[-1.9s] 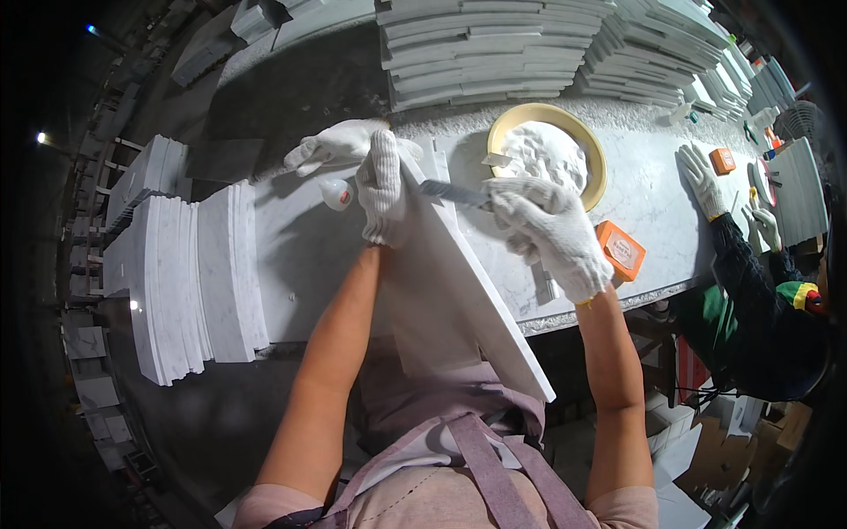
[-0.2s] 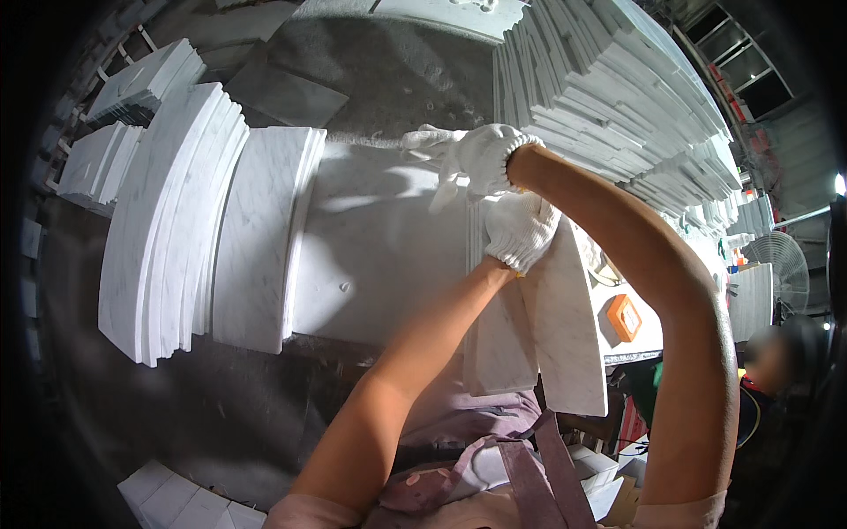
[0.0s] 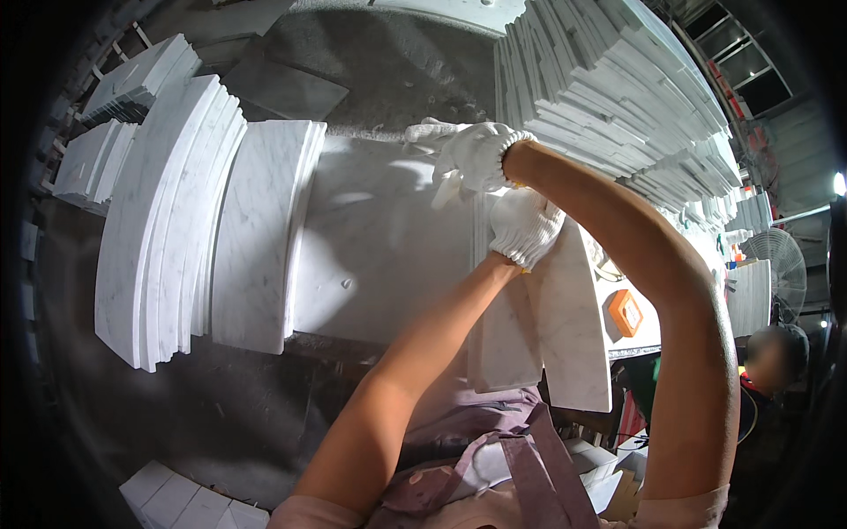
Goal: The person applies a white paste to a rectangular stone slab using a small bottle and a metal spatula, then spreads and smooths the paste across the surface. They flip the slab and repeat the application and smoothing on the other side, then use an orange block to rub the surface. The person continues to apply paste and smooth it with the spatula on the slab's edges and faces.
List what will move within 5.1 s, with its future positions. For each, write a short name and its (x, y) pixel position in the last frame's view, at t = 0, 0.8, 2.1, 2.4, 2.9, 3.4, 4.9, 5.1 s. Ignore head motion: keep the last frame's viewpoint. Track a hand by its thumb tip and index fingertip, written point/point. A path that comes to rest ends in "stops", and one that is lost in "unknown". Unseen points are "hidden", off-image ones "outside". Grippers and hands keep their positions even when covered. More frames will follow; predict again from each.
rectangular white marble slab: (572, 315) (524, 318) (553, 307) stops
small white squeeze bottle: hidden hidden (638, 321) (637, 322) (614, 310) (626, 316) (624, 306) (625, 306)
left hand: (556, 194)/(551, 208) (518, 169)/(527, 185) (571, 170)/(552, 175) (577, 173)/(555, 177) (572, 171)/(553, 177) (574, 171)/(553, 176) (586, 181)/(556, 183) (587, 180)/(555, 182)
right hand: (467, 196)/(436, 179) (651, 273)/(653, 221) (650, 323)/(636, 293) (647, 324)/(634, 288) (603, 319)/(601, 299) (626, 324)/(622, 291) (631, 296)/(618, 279) (633, 295)/(618, 279)

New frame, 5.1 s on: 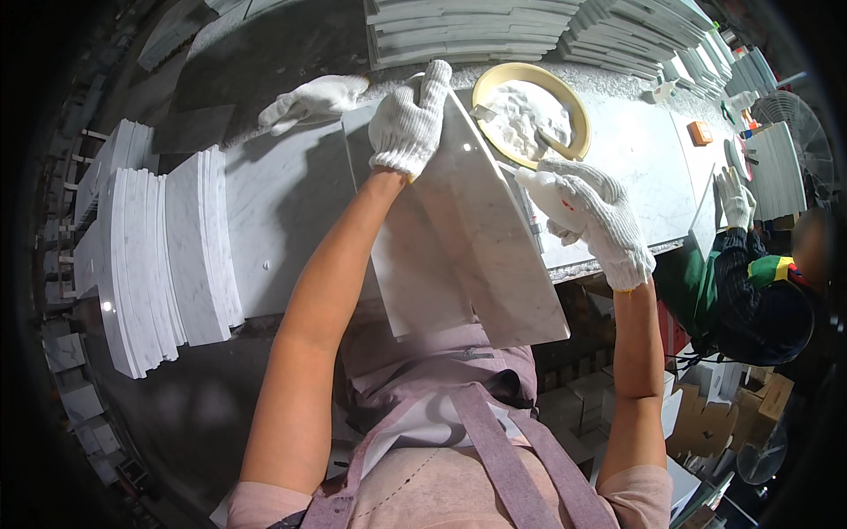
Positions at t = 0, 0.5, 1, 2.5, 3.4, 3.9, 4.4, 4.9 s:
rectangular white marble slab: (487, 227) (485, 227) (482, 228) (481, 227) (481, 227) (480, 226) (475, 223) (459, 221)
small white squeeze bottle: (553, 197) (550, 196) (547, 193) (546, 193) (546, 194) (546, 193) (610, 218) (640, 173)
left hand: (449, 67)/(435, 86) (440, 65)/(433, 90) (440, 66)/(432, 89) (439, 65)/(432, 88) (439, 66)/(433, 90) (439, 66)/(433, 90) (433, 67)/(422, 96) (430, 80)/(403, 102)
right hand: (562, 179)/(549, 165) (559, 178)/(545, 165) (557, 176)/(541, 168) (557, 175)/(540, 167) (556, 172)/(541, 167) (557, 172)/(540, 166) (619, 217)/(597, 202) (627, 171)/(634, 167)

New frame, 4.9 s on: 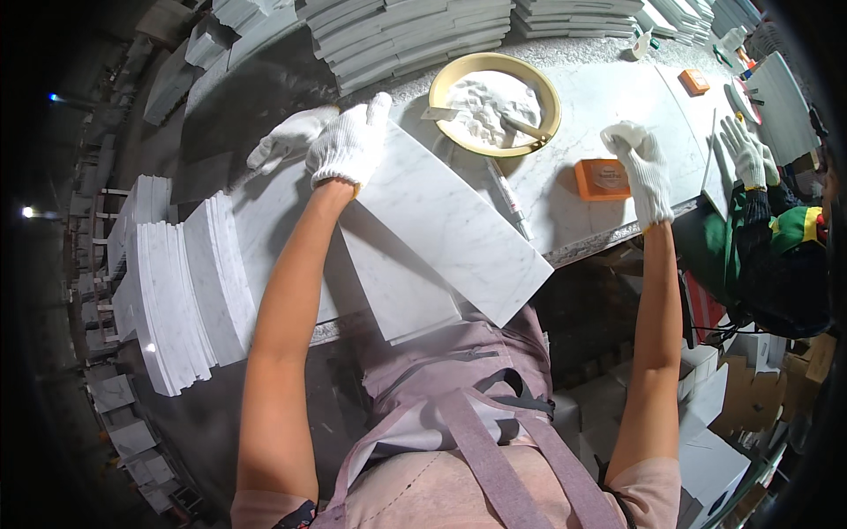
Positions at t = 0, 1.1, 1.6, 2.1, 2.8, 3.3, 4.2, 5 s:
rectangular white marble slab: (443, 222) (446, 221) (440, 220) (483, 212) (470, 197) stops
small white squeeze bottle: (627, 136) (579, 138) stops
flat metal spatula: (525, 130) (525, 130) (525, 130) (525, 130) (525, 130) (524, 129) (495, 136) (510, 159)
left hand: (382, 96)/(370, 121) (377, 103)/(365, 122) (375, 98)/(367, 123) (416, 107)/(402, 128) (372, 120)/(365, 126) (384, 116)/(378, 129) (390, 119)/(382, 135) (391, 120)/(382, 131)
right hand: (612, 138)/(623, 132) (578, 149)/(602, 126) (537, 256)/(543, 230) (584, 244)/(587, 225) (576, 200)/(585, 182) (545, 144)/(536, 118) (515, 134)/(513, 135) (546, 176)/(534, 161)

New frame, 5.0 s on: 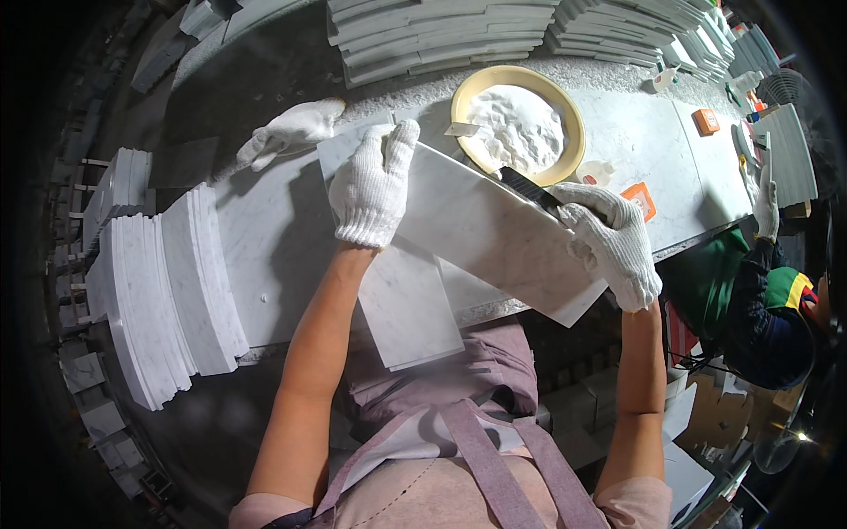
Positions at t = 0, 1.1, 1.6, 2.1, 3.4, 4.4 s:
small white squeeze bottle: (594, 175) (594, 175) (594, 175) (594, 175) hidden (589, 212)
flat metal spatula: (531, 189) (526, 194) (543, 166) (513, 192) (540, 168) (540, 168)
right hand: (568, 216)/(556, 197) (563, 218)/(553, 197) (574, 197)/(570, 176) (568, 215)/(546, 189) (587, 187)/(591, 165) (586, 228)/(587, 181)

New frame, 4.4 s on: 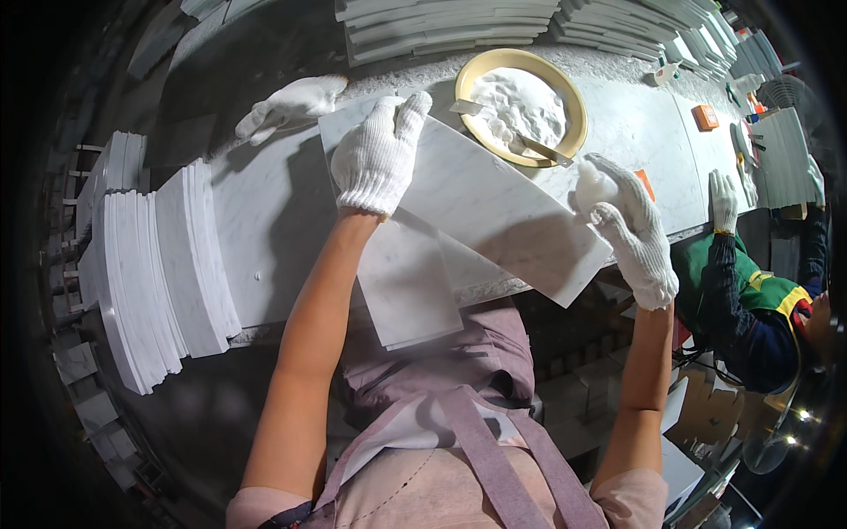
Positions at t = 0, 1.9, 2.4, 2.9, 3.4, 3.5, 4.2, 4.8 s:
rectangular white marble slab: (490, 205) (490, 205) (488, 207) (492, 206) (488, 206) (486, 205) (491, 207) (462, 227)
small white squeeze bottle: (593, 190) (550, 186) (623, 166) (627, 131) (605, 140) stops
right hand: (589, 207)/(590, 162) (556, 182)/(547, 154) (633, 176)/(609, 146) (614, 140)/(620, 125) (604, 149)/(615, 130) (605, 150)/(616, 127) (617, 252)/(623, 234) (544, 290)/(536, 280)

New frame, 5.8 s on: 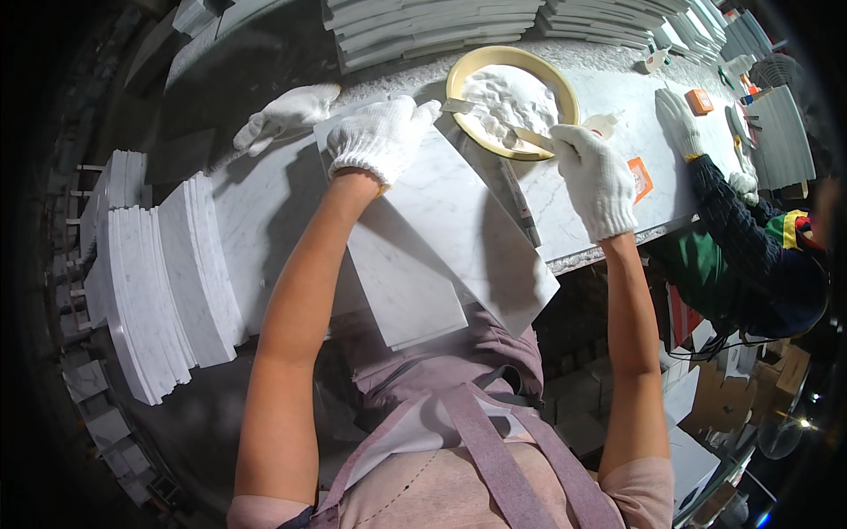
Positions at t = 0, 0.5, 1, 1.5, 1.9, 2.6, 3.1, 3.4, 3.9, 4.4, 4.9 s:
rectangular white marble slab: (461, 222) (460, 222) (458, 224) (457, 224) (456, 223) (455, 223) (456, 224) (458, 218) (487, 146) (430, 221) (428, 229)
flat metal spatula: (535, 139) (518, 141) (502, 196) (484, 206) (497, 194) (599, 255) (555, 273) (558, 240) (573, 182) (511, 266) (505, 289)
left hand: (435, 107)/(404, 123) (435, 110)/(404, 123) (437, 109)/(405, 125) (438, 110)/(405, 122) (437, 109)/(405, 123) (437, 108)/(405, 123) (429, 109)/(394, 126) (419, 76)/(384, 91) (439, 46)/(402, 42) (427, 72)/(393, 80) (427, 96)/(401, 110)
right hand: (560, 146)/(558, 134) (542, 142)/(537, 139) (538, 200)/(532, 191) (524, 214)/(517, 202) (535, 211)/(529, 193) (590, 269)/(577, 264) (561, 288)/(547, 289) (571, 271)/(551, 271) (584, 208)/(556, 207) (521, 293)/(502, 292) (511, 314)/(498, 311)

